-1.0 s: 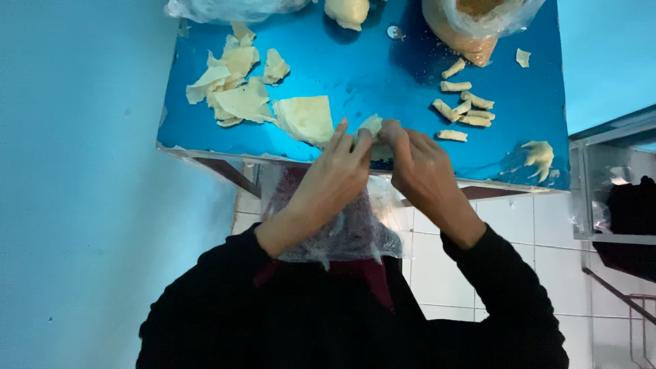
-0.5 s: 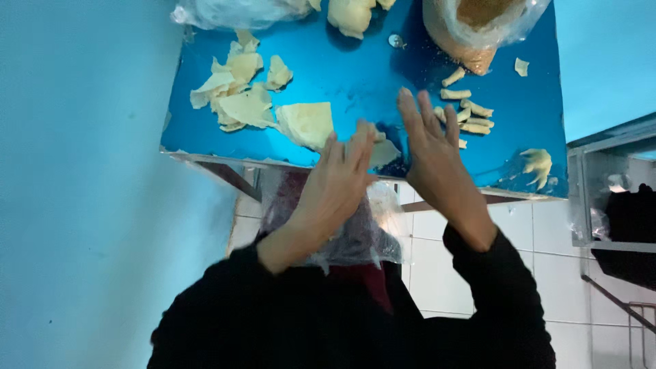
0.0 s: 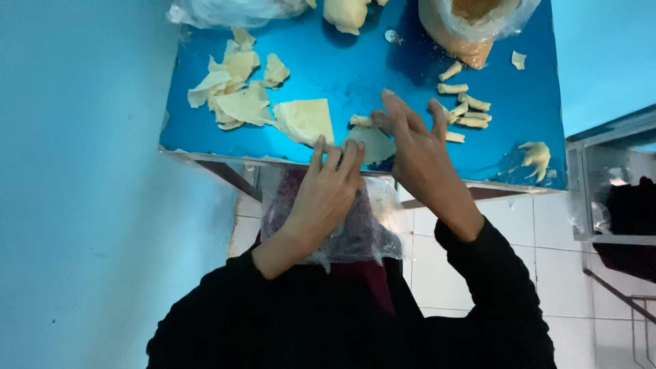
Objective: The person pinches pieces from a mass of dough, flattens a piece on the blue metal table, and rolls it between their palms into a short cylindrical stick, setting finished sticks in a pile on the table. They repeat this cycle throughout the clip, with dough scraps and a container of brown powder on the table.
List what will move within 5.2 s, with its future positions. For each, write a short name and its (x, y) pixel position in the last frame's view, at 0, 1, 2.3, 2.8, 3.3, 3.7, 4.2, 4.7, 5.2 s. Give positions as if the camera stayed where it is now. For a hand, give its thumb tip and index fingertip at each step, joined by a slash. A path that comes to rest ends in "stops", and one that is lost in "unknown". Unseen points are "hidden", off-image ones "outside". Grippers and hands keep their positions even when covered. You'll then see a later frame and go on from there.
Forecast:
small rolled dough stick: (364, 121) (448, 89) stops
thin pale dough wrapper: (372, 145) (372, 145) (372, 145) (372, 145) (366, 140) (363, 135) (364, 134) (364, 136) (368, 144)
left hand: (361, 181)/(357, 145) (363, 168)/(356, 148) (344, 147)/(335, 149) (347, 143)/(339, 146) (345, 157)/(362, 150) (356, 139)/(357, 141) (354, 146)/(356, 147) (349, 128)/(351, 129) (350, 137)/(354, 137)
right hand: (395, 140)/(386, 95) outside (362, 146)/(369, 114) (396, 152)/(399, 114) (393, 154)/(390, 114) (379, 165)/(373, 123) (381, 150)/(376, 109) (374, 137)/(367, 93) (378, 145)/(372, 104)

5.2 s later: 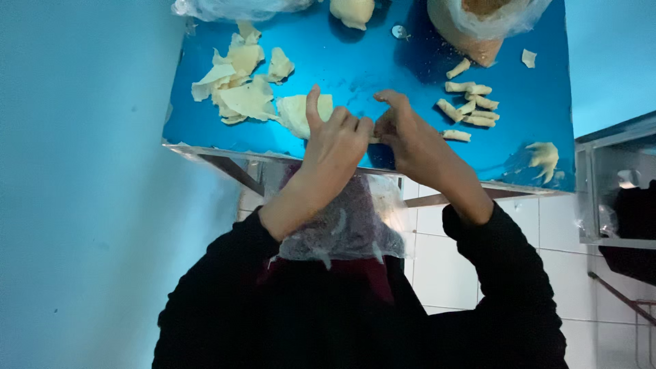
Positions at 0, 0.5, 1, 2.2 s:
thin pale dough wrapper: (374, 139) (370, 121) hidden (461, 90)
left hand: (355, 132)/(359, 132) (377, 139)/(362, 97) (305, 135)/(301, 120) (361, 162)/(363, 143)
right hand: (384, 141)/(379, 98) (392, 150)/(376, 104) (424, 87)/(437, 45) (387, 188)/(386, 170)

